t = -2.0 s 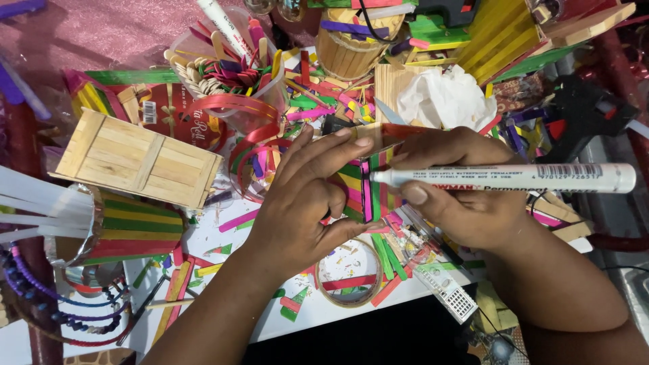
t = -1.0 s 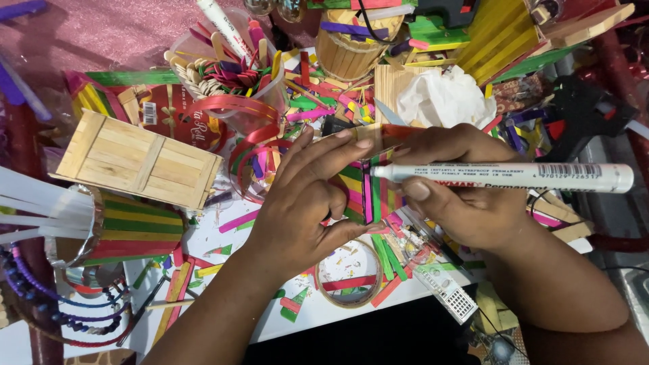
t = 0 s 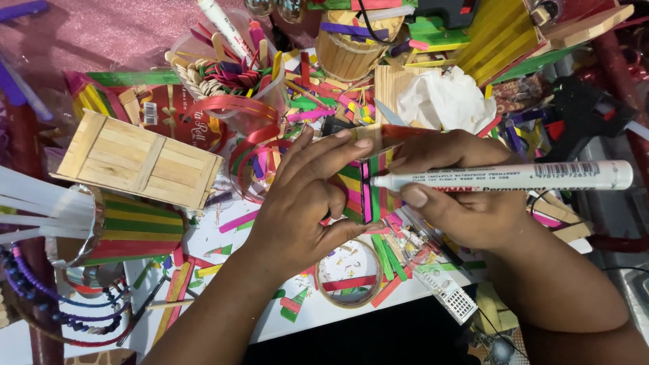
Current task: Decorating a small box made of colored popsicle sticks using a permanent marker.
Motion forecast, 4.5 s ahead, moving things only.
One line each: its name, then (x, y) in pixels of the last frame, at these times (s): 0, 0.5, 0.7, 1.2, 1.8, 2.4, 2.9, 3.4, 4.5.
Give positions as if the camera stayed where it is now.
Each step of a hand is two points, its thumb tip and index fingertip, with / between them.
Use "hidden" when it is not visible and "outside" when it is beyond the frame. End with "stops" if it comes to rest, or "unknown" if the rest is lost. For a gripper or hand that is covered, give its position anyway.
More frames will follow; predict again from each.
small box covered in multicolored popsicle sticks: (380, 172) (383, 171) (383, 172) (386, 170) (384, 171) (382, 176) (383, 173) (371, 160) (390, 141)
white permanent marker: (502, 178) (498, 185) (497, 188) (494, 195) (498, 183) (500, 172) (462, 183) (448, 173) (506, 130)
black marker cap: hidden hidden hidden hidden hidden hidden hidden (292, 211) (274, 208)
left hand: (376, 228)/(335, 223) (373, 226)/(333, 220) (373, 226)/(332, 220) (372, 225)/(333, 217) (373, 227)/(334, 221) (377, 231)/(332, 226) (361, 226)/(319, 218) (357, 219)/(309, 212) (336, 208)/(289, 205)
right hand: (406, 189)/(395, 166) (402, 205)/(391, 181) (401, 211)/(389, 189) (399, 217)/(385, 194) (401, 202)/(394, 178) (406, 176)/(386, 158) (389, 222)/(405, 154) (390, 205)/(399, 144) (441, 180)/(476, 83)

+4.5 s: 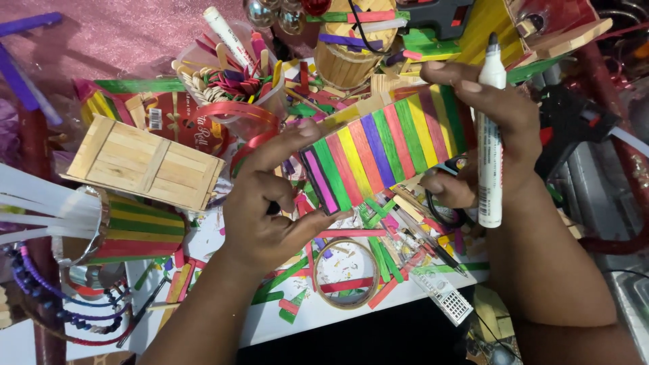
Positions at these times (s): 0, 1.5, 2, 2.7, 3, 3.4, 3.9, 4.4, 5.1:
small box covered in multicolored popsicle sticks: (383, 144) (371, 155) (376, 154) (354, 170) stops
white permanent marker: (491, 134) (468, 140) (470, 148) (480, 223) (442, 225) (411, 268) (416, 195) (303, 112) (289, 136)
black marker cap: (274, 208) hidden hidden (320, 208) (336, 208) (330, 205) (322, 201) hidden hidden
left hand: (333, 208)/(289, 205) (355, 223)/(309, 222) (358, 229)/(315, 221) (334, 210)/(328, 199) (340, 216)/(334, 191) (332, 227)/(337, 198) (348, 214)/(347, 184) (281, 174)/(296, 147) (347, 197)/(326, 162)
right hand: (433, 182)/(462, 90) (423, 141)/(434, 101) (429, 143)/(436, 109) (430, 227)/(407, 199) (387, 229)/(380, 203) (347, 251)/(340, 226) (362, 220)/(359, 184) (517, 38)/outside (576, 27)/(596, 72)

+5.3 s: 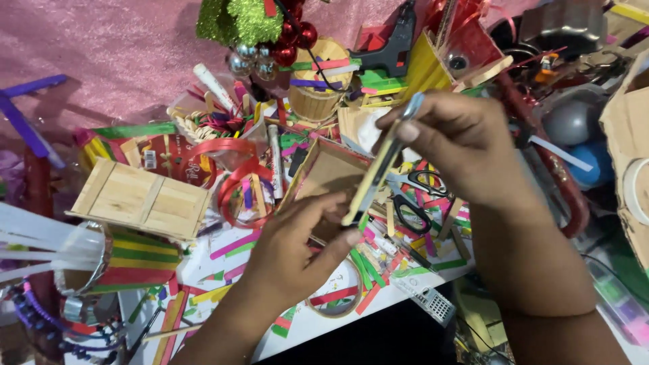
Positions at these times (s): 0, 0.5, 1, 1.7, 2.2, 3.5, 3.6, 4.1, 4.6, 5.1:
small box covered in multicolored popsicle sticks: (329, 185) (329, 185) (329, 185) (324, 186) (319, 171) (273, 174) (271, 174) (278, 167) stops
pale yellow utility knife: (383, 160) (343, 156) (340, 153) (388, 131) (445, 120) (365, 202) (364, 201) (370, 206) (369, 201) (370, 196)
left hand: (354, 235)/(347, 196) (346, 225)/(345, 218) (350, 232)/(349, 208) (362, 276)/(347, 217) (344, 238)/(349, 208) (327, 224)/(316, 183) (328, 227)/(315, 182) (339, 234)/(328, 196) (334, 229)/(326, 197) (335, 223)/(322, 189)
right hand: (398, 131)/(385, 124) (345, 185)/(326, 168) (338, 218)/(319, 196) (374, 168)/(355, 143) (415, 161)/(412, 158) (372, 217)/(359, 194) (368, 220)/(357, 194) (370, 228)/(365, 192) (371, 221)/(365, 194) (369, 215)/(371, 189)

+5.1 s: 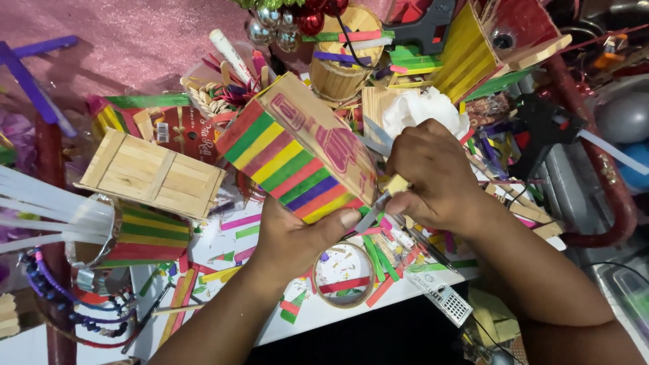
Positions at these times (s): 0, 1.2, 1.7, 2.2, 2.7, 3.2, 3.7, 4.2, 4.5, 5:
small box covered in multicolored popsicle sticks: (300, 152) (309, 152) (309, 154) (308, 147) (308, 148) (310, 148) (322, 162) (330, 163) (314, 170) (318, 177)
pale yellow utility knife: (396, 187) (401, 187) (398, 185) (398, 189) (401, 181) (397, 188) (405, 174) (437, 117) (478, 76) (555, 54)
left hand: (355, 214)/(343, 176) (362, 219)/(357, 187) (373, 231)/(374, 176) (362, 214)/(357, 201) (357, 212)/(354, 182) (359, 214)/(358, 208) (371, 225)/(371, 208) (322, 204)/(308, 220) (332, 191)/(297, 217) (348, 212)/(356, 198)
right hand: (394, 208)/(396, 179) (400, 208)/(400, 177) (396, 207)/(388, 182) (395, 208)/(395, 183) (393, 201)/(402, 172) (389, 212)/(398, 180) (404, 189)/(398, 169) (436, 127)/(426, 138) (483, 83)/(453, 69) (543, 60)/outside

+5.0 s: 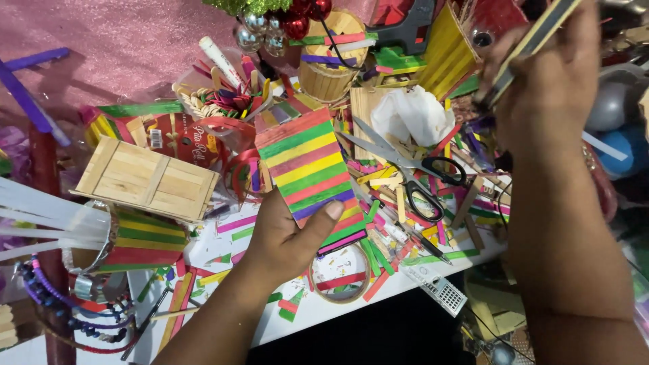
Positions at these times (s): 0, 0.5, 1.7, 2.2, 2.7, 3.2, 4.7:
small box covered in multicolored popsicle sticks: (309, 174) (322, 191) (305, 206) (336, 215) (357, 193) (276, 152) (256, 151)
left hand: (339, 206)/(347, 193) (322, 192)/(332, 175) (306, 207)/(297, 155) (333, 222)/(340, 198) (360, 247)/(367, 223) (262, 245)/(261, 210) (240, 189)/(207, 128)
right hand: (517, 54)/outside outside/(510, 7) (498, 33)/(486, 50) outside (454, 11)/(478, 29) (431, 67)/(428, 65) (365, 124)/(353, 107)

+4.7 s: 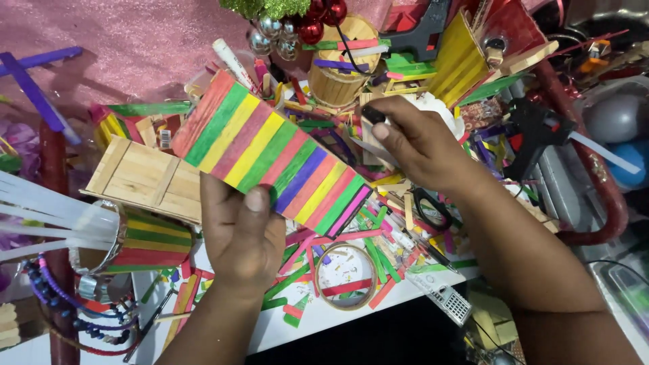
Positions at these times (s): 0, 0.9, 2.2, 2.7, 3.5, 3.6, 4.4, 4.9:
small box covered in multicolored popsicle sticks: (272, 155) (281, 136) (309, 160) (317, 148) (314, 145) (318, 143) (386, 174) (376, 169)
white permanent marker: hidden hidden (512, 166) (483, 146) (497, 174) (493, 176) (436, 179) (472, 166)
left hand: (257, 193)/(223, 131) (264, 182)/(231, 129) (298, 188)/(265, 133) (290, 174)/(300, 139) (376, 224)/(377, 191) (373, 223)/(379, 191) (392, 251)/(372, 180) (353, 225)/(349, 159)
right hand: (379, 131)/(367, 113) (374, 177)/(377, 177) (454, 186)/(419, 155) (440, 195)/(430, 174) (438, 213)/(424, 183) (442, 211)/(426, 184) (409, 187)/(405, 150) (447, 190)/(427, 143)

